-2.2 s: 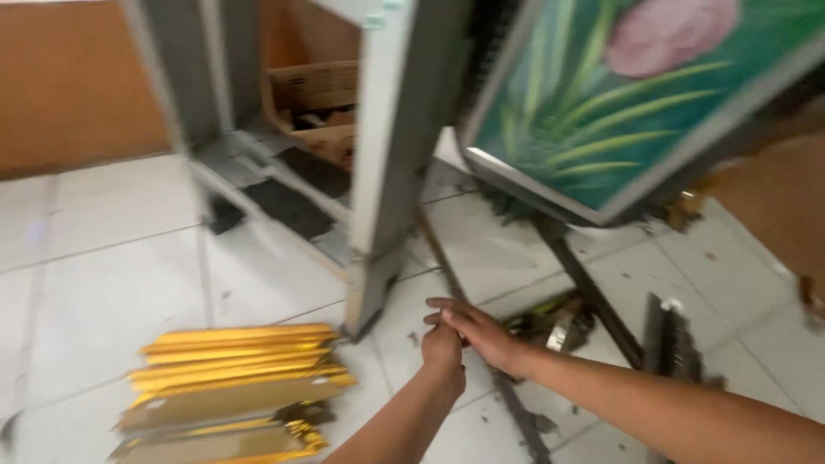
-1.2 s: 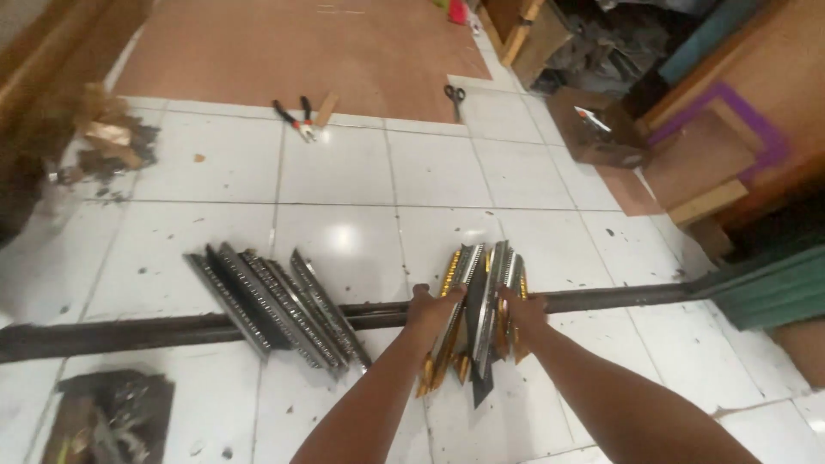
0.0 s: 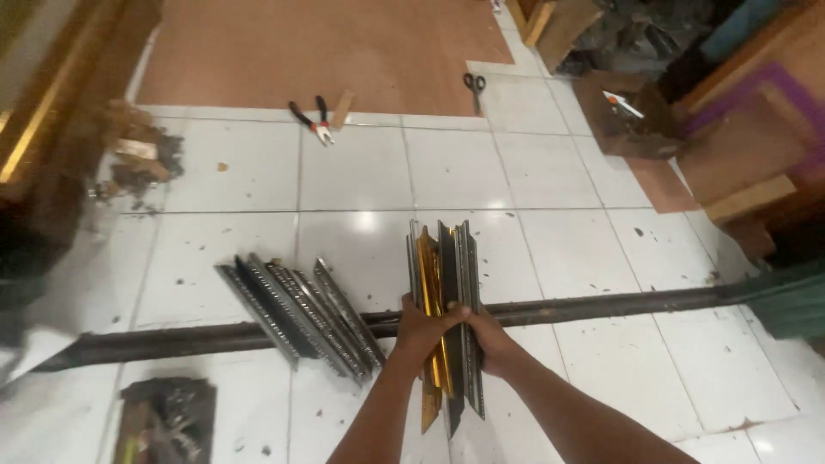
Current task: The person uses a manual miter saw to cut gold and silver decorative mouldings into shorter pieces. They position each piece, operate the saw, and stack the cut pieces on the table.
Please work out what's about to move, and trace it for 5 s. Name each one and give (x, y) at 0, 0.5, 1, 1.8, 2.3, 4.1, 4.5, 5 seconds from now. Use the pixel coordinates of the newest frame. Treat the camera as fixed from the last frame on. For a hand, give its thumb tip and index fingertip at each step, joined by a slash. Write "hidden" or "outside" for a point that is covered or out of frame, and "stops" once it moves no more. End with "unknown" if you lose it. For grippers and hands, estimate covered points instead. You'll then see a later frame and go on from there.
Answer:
bundle of gold and silver mouldings: (443, 322) (355, 385) hidden hidden hidden hidden hidden hidden
left hand: (470, 302)/(406, 296) outside/(300, 344) unknown
right hand: (442, 298)/(444, 303) (353, 406)/(357, 390) unknown

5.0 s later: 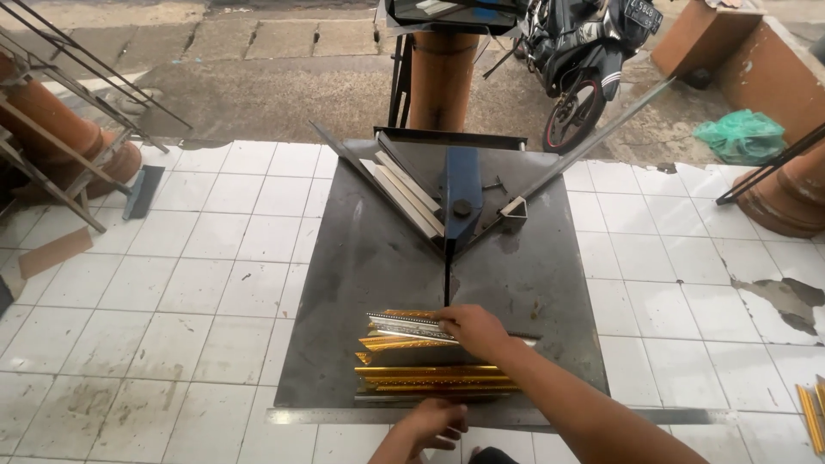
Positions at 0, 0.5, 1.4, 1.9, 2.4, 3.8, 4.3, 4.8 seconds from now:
silver moulding with dark back: (445, 330) (462, 334) (453, 268) (408, 250) (404, 244) (405, 235) (408, 222) (407, 215)
left hand: (461, 403)/(464, 418) (448, 388)/(465, 417) (400, 289)/(412, 271) (407, 283)/(410, 262) (414, 289)/(420, 256) (417, 281)/(417, 246) (412, 267)/(417, 234) (415, 260)/(419, 226)
right hand: (443, 321)/(434, 317) (457, 323)/(446, 315) (474, 261)/(484, 268) (432, 276)/(426, 277) (494, 285)/(498, 270) (497, 292)/(497, 268) (497, 276)/(493, 254) (496, 268)/(493, 246)

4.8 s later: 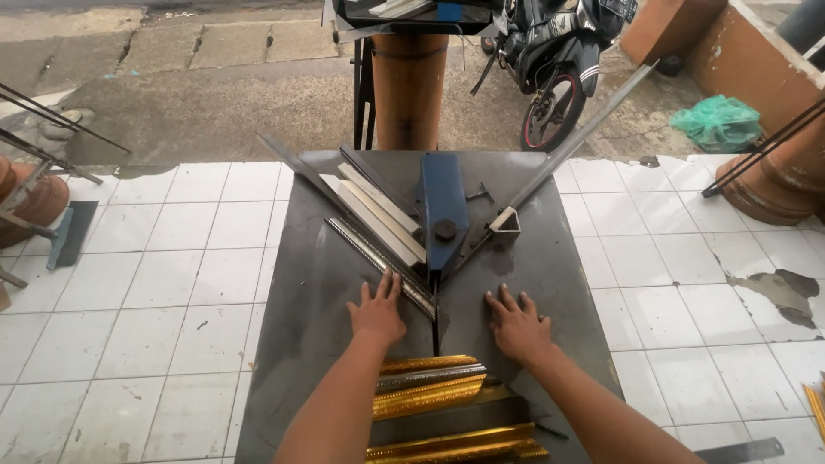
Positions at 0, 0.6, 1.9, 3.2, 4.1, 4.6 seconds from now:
silver moulding with dark back: (380, 267) (366, 327) (372, 330) (386, 300) stops
left hand: (394, 324)/(396, 278) (386, 352)/(397, 328) (408, 388)/(397, 377) (412, 362)/(405, 316) stops
right hand: (494, 324)/(487, 295) (498, 356)/(493, 329) (444, 382)/(449, 380) (480, 351)/(489, 322) (545, 356)/(545, 351) (479, 361)/(472, 330)

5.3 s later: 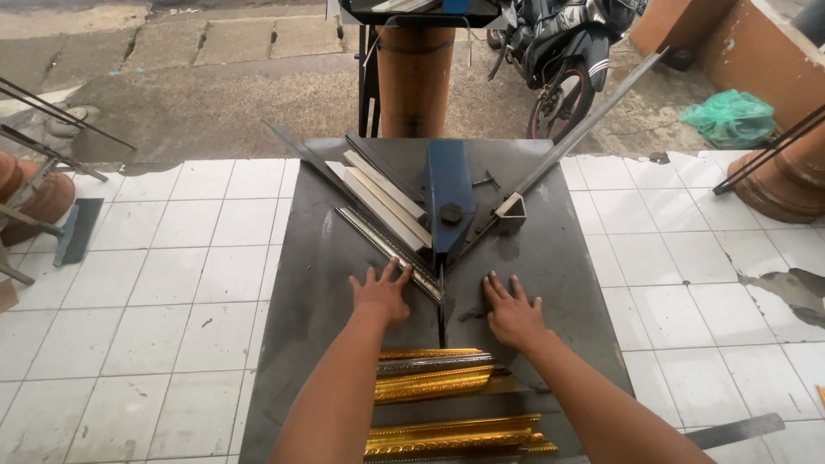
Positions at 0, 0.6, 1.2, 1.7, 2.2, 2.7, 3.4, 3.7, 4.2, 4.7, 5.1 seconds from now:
silver moulding with dark back: (391, 255) (384, 303) (380, 349) (375, 382) (396, 434) outside outside outside (428, 442) outside (386, 456)
long steel ruler: (715, 437) (715, 437) (715, 437) (715, 437) (715, 437) outside outside outside (583, 433) (565, 462) (577, 450)
left hand: (401, 309)/(407, 269) (405, 348)/(407, 308) (410, 345)/(412, 341) (422, 358)/(427, 356) (333, 357)/(383, 355) outside outside outside (346, 454)/(379, 443) outside outside/(327, 450)
right hand: (494, 313)/(485, 279) (478, 368)/(484, 353) (473, 337)/(465, 336) (490, 317)/(490, 318) (516, 370)/(492, 354) outside outside outside (578, 417)/(585, 407) (553, 430)/(565, 430) (565, 428)/(583, 433)

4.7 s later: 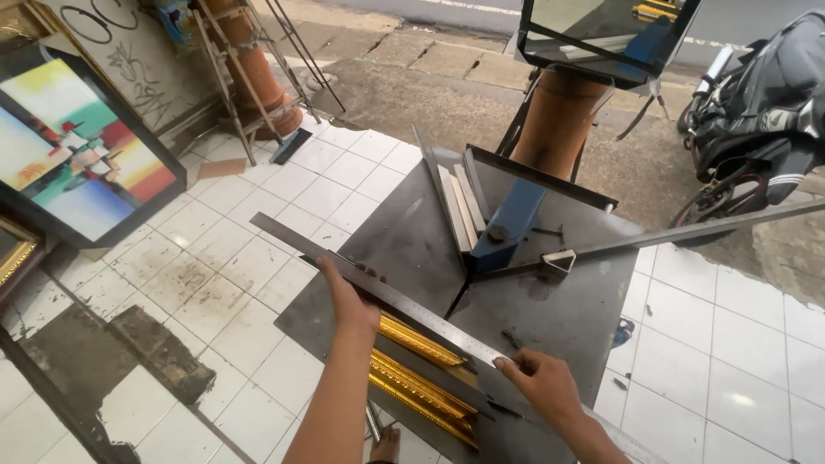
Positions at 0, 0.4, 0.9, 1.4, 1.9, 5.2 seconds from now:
silver moulding with dark back: (383, 307) (383, 301) (394, 311) (386, 295) (388, 277) hidden
long steel ruler: (483, 353) (493, 366) (444, 362) (424, 326) (414, 300) (500, 340)
black pen: (503, 410) (503, 410) (522, 398) (539, 388) (444, 301) (563, 346)
left hand: (316, 256)/(354, 261) (329, 247)/(357, 260) (332, 263)/(352, 275) (338, 249)/(357, 257) (350, 238)/(365, 240) (445, 351)/(444, 374)
right hand: (496, 359)/(508, 374) (509, 375)/(524, 395) (511, 412)/(513, 403) (559, 401)/(564, 393) (426, 285)/(430, 295) (521, 341)/(521, 352)

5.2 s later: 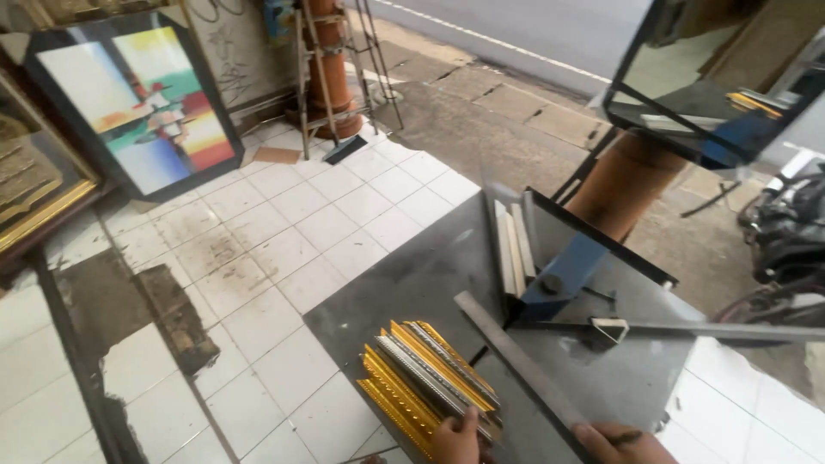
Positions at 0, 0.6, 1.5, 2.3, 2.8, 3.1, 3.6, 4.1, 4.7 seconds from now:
silver moulding with dark back: (432, 382) (483, 314) (474, 263) (495, 269) (494, 264) (492, 260) (490, 253) (484, 240) (480, 241)
long steel ruler: (567, 419) (549, 392) (543, 343) (561, 364) (560, 362) (558, 359) (561, 353) (607, 382) (627, 383)
black pen: (623, 440) (540, 348) (543, 326) (573, 357) (572, 357) (570, 348) (558, 327) (628, 313) (608, 261)
left hand: (476, 404)/(469, 430) (440, 237)/(458, 254) (454, 213)/(468, 229) (466, 215)/(481, 232) (467, 212)/(481, 231) (464, 207)/(481, 231) (458, 201)/(481, 224) (438, 193)/(458, 204) (429, 202)/(449, 212)
right hand: (575, 420)/(568, 431) (511, 334)/(511, 360) (518, 302)/(510, 307) (535, 325)/(530, 344) (536, 323)/(528, 346) (533, 317)/(527, 341) (529, 305)/(525, 325) (601, 272)/(583, 281) (558, 256)/(558, 274)

